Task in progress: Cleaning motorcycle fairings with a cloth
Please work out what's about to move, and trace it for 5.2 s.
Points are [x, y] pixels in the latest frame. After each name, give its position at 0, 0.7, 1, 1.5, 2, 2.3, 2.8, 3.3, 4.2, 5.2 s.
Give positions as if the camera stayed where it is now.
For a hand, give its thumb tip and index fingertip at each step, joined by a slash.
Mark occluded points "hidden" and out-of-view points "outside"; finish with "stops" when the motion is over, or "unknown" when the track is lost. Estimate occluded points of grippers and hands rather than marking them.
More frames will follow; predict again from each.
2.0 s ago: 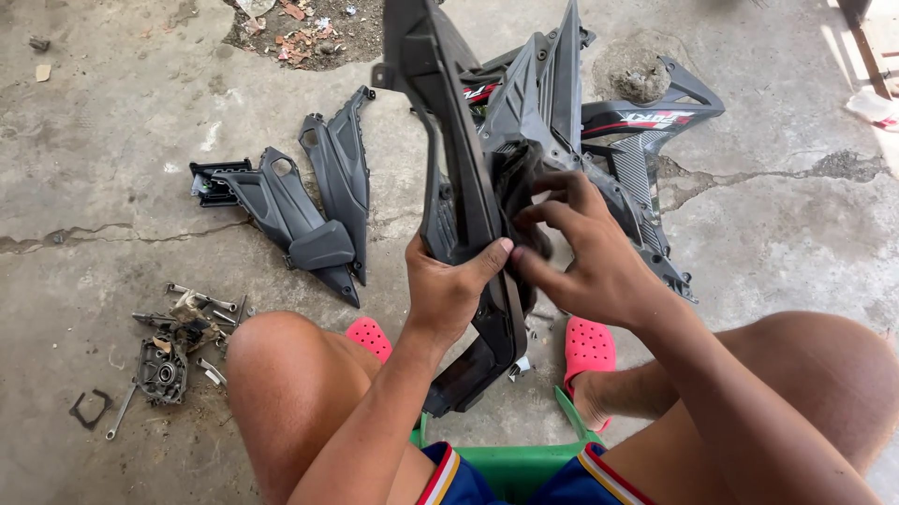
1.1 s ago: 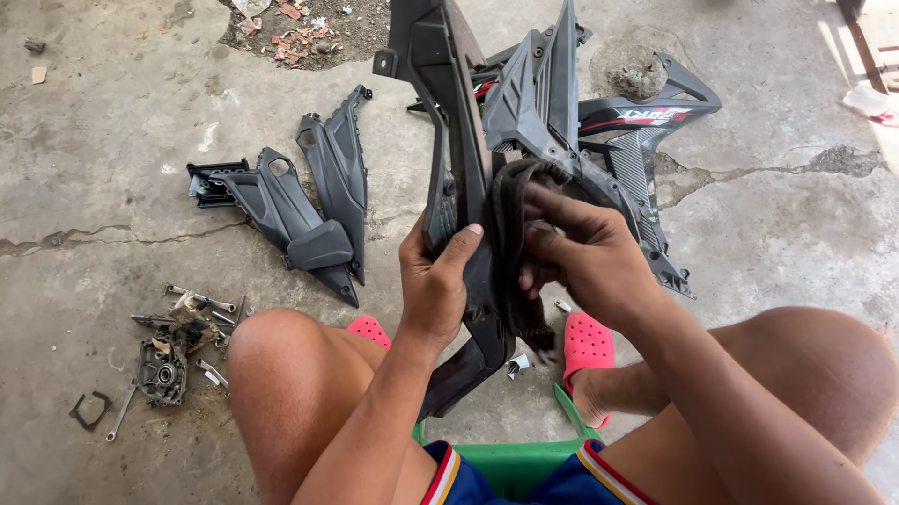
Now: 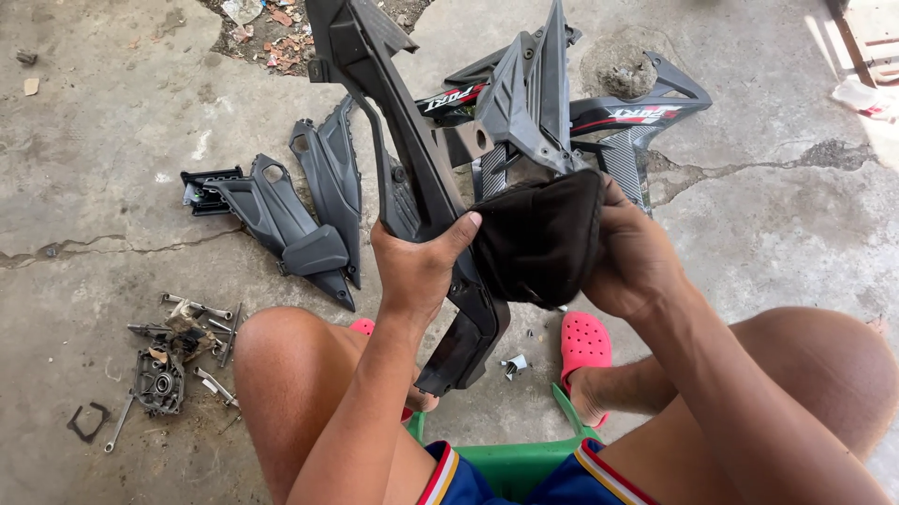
long black plastic fairing: [426, 189] [446, 195] [452, 190] [465, 180] [504, 192] [506, 187] [543, 213] [565, 212] [501, 185] [454, 179]
black cloth: [541, 238] [612, 229] [544, 216] [509, 250] [531, 233] [533, 231] [574, 187] [610, 161] [539, 220] [492, 219]
left hand: [482, 214]/[445, 186] [493, 218]/[468, 203] [439, 194]/[460, 189] [461, 215]/[474, 205] [501, 230]/[517, 215] [508, 229]/[514, 201] [536, 251]/[549, 227] [549, 268]/[557, 230] [502, 209]/[518, 193] [460, 191]/[469, 189]
right hand: [564, 214]/[581, 202] [554, 231]/[579, 218] [491, 255]/[528, 243] [494, 248]/[520, 258] [531, 206]/[548, 220] [529, 208]/[545, 217] [571, 144]/[579, 154] [601, 106]/[612, 122] [531, 213]/[538, 218] [491, 237]/[499, 235]

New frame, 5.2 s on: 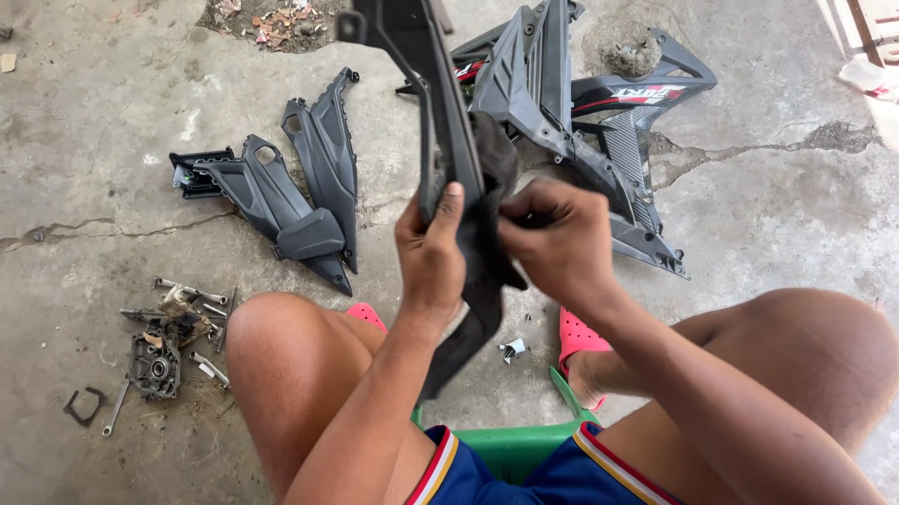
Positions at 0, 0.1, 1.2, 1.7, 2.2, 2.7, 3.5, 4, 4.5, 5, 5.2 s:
long black plastic fairing: [452, 161] [461, 172] [406, 178] [426, 178] [574, 207] [572, 203] [533, 175] [509, 189] [494, 208] [493, 208] [493, 198]
black cloth: [492, 203] [501, 202] [461, 199] [470, 199] [616, 174] [596, 133] [534, 168] [536, 185] [527, 184] [535, 189] [524, 181]
left hand: [458, 175]/[468, 172] [461, 175]/[467, 173] [376, 146]/[390, 157] [411, 163]/[422, 170] [565, 254]/[573, 226] [555, 246]/[561, 206] [510, 228]/[513, 177] [486, 222]/[502, 179] [474, 220]/[498, 192] [472, 203]/[530, 193] [476, 187]/[539, 188]
right hand: [490, 222]/[499, 221] [494, 220]/[503, 218] [468, 244]/[478, 240] [471, 233]/[476, 225] [619, 68]/[625, 73] [611, 87]/[615, 98] [535, 169]/[548, 166] [524, 205]/[533, 200] [508, 209]/[515, 207] [501, 243]/[503, 234] [510, 218]/[496, 201]

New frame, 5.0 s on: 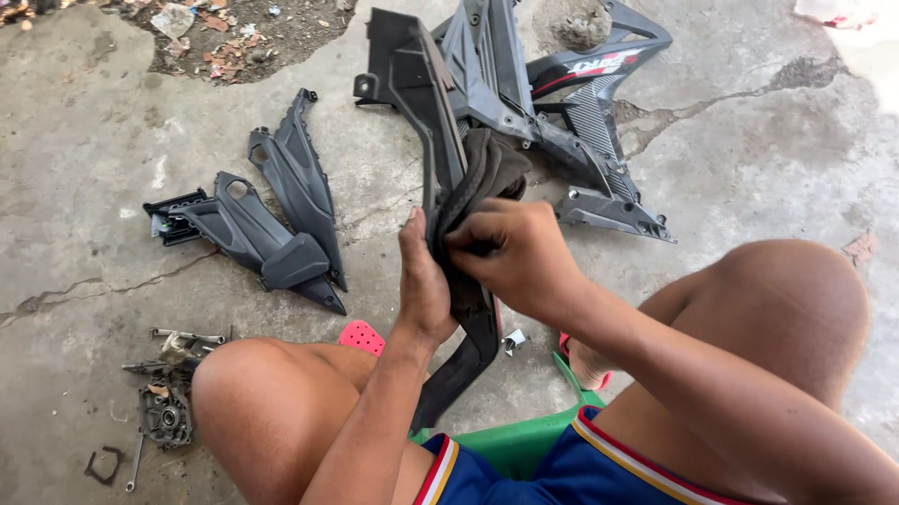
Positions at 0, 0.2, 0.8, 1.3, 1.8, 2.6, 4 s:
long black plastic fairing: [441, 210] [437, 201] [415, 203] [338, 226] [370, 202] [366, 203] [353, 219]
black cloth: [478, 185] [463, 180] [459, 155] [585, 137] [448, 253] [437, 234] [439, 240]
left hand: [418, 210]/[476, 189] [417, 194]/[481, 184] [365, 184]/[434, 177] [249, 194]/[320, 163] [340, 202]/[389, 173] [368, 238]/[386, 173] [288, 185]/[338, 170]
right hand: [454, 244]/[454, 235] [456, 219]/[439, 204] [470, 189]/[460, 174] [609, 112]/[592, 95] [420, 230]/[430, 201] [418, 235]/[428, 203] [421, 232]/[426, 228]

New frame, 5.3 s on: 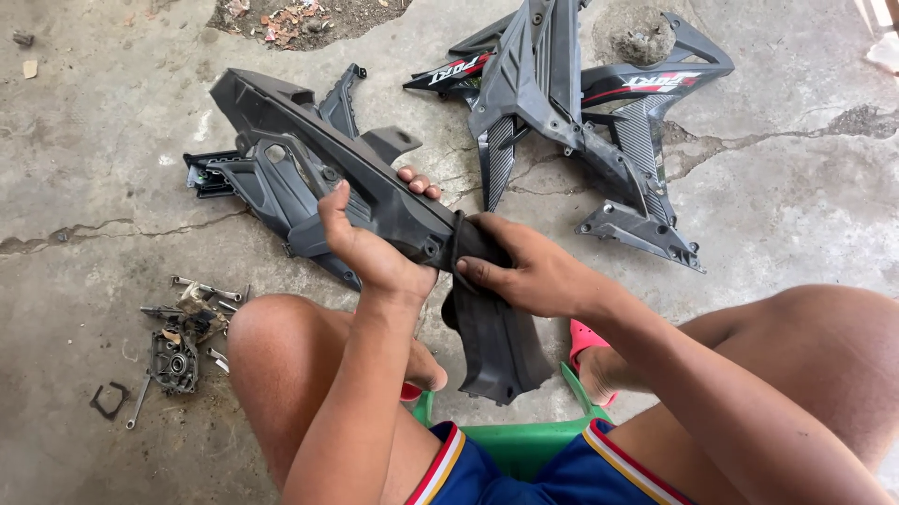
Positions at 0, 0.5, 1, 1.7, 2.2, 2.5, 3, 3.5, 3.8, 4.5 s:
long black plastic fairing: [393, 210] [385, 202] [378, 210] [367, 209] [602, 147] [555, 148] [534, 157] [460, 139] [350, 132] [524, 189]
black cloth: [475, 252] [468, 250] [470, 251] [471, 261] [597, 212] [633, 200] [512, 237] [536, 214] [470, 247] [658, 177]
left hand: [346, 178]/[393, 171] [325, 177]/[373, 159] [314, 197]/[359, 175] [302, 186]/[345, 166] [524, 226]/[553, 283] [509, 217]/[510, 165] [543, 210]/[512, 163] [433, 147]/[486, 139] [314, 149]/[362, 128] [489, 182]/[517, 194]
right hand: [460, 262]/[463, 235] [446, 255]/[457, 235] [447, 246]/[480, 234] [442, 262]/[479, 245] [609, 106]/[569, 137] [602, 144]/[567, 167] [495, 249]/[500, 208] [460, 288]/[463, 220] [480, 296]/[470, 278] [686, 133]/[658, 124]

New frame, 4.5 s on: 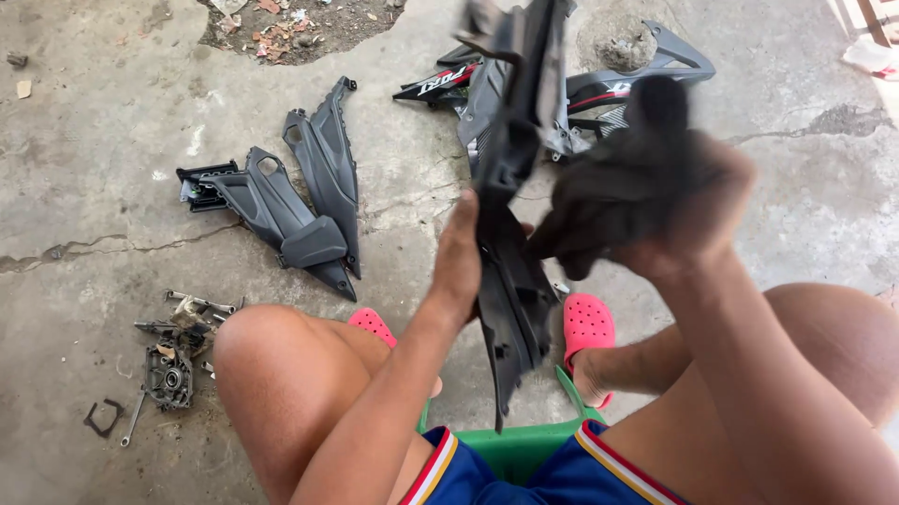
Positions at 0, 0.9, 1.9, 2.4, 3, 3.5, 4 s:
long black plastic fairing: [501, 196] [523, 195] [509, 266] [519, 268] [541, 302] [501, 312] [524, 304]
black cloth: [625, 182] [536, 225] [537, 167] [512, 188] [523, 220] [584, 191] [600, 152]
left hand: [466, 190]/[496, 201] [485, 226]/[496, 194] [508, 209]/[517, 173] [497, 202]/[538, 214] [531, 246]/[505, 187] [515, 247]/[483, 168] [540, 272]/[527, 175]
right hand: [650, 140]/[622, 132] [534, 241]/[512, 195] [507, 207]/[522, 144] [508, 233]/[509, 181] [507, 223]/[520, 228] [647, 109]/[619, 106] [666, 80]/[587, 116]

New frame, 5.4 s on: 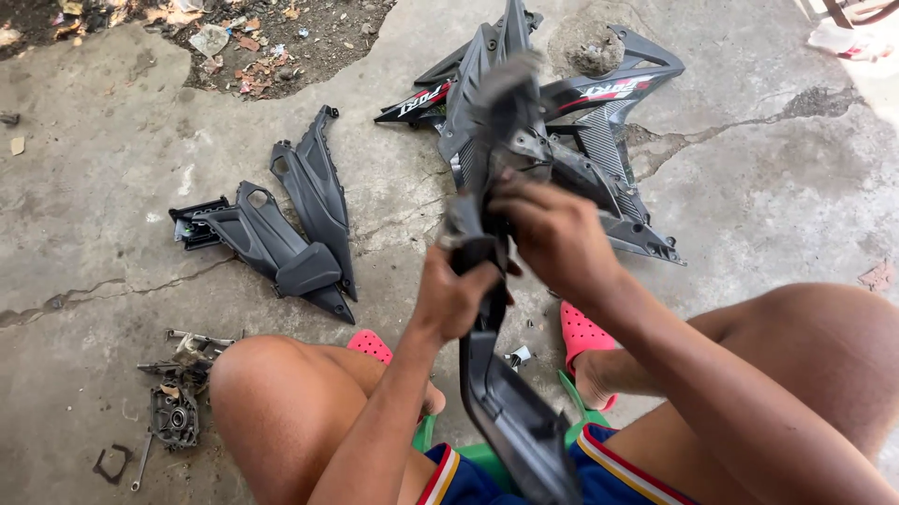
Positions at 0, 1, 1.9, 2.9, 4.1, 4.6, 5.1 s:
long black plastic fairing: [485, 295] [399, 178] [423, 227] [428, 217] [456, 113] [411, 133] [385, 100]
black cloth: [503, 175] [458, 228] [521, 210] [444, 294] [462, 193] [465, 114] [448, 233]
left hand: [498, 270]/[500, 236] [430, 188]/[434, 173] [389, 192]/[434, 196] [400, 176]/[414, 187] [433, 141]/[480, 115] [372, 129]/[427, 124] [359, 133]/[410, 107]
right hand: [515, 204]/[489, 203] [450, 331]/[449, 291] [509, 225]/[521, 185] [441, 341]/[430, 274] [447, 224]/[433, 164] [486, 87]/[484, 46] [427, 205]/[406, 175]

